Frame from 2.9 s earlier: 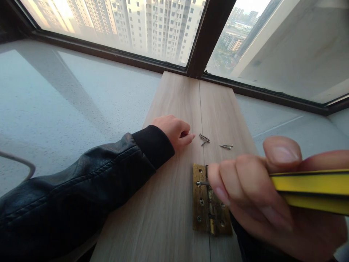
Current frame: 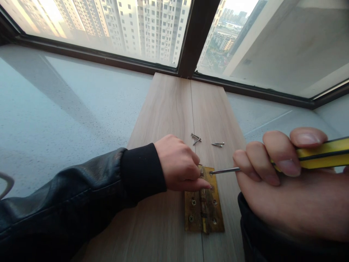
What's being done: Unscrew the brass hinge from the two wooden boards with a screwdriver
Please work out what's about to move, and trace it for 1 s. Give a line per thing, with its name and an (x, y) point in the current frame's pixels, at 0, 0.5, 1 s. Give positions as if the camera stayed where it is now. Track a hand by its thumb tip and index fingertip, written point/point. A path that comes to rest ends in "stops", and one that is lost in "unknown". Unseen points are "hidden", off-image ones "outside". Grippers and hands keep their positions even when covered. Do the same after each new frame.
yellow and black screwdriver: (294, 159) (295, 179) (295, 213)
left hand: (210, 186)/(179, 176) (191, 115)/(179, 113) (185, 134)/(172, 140)

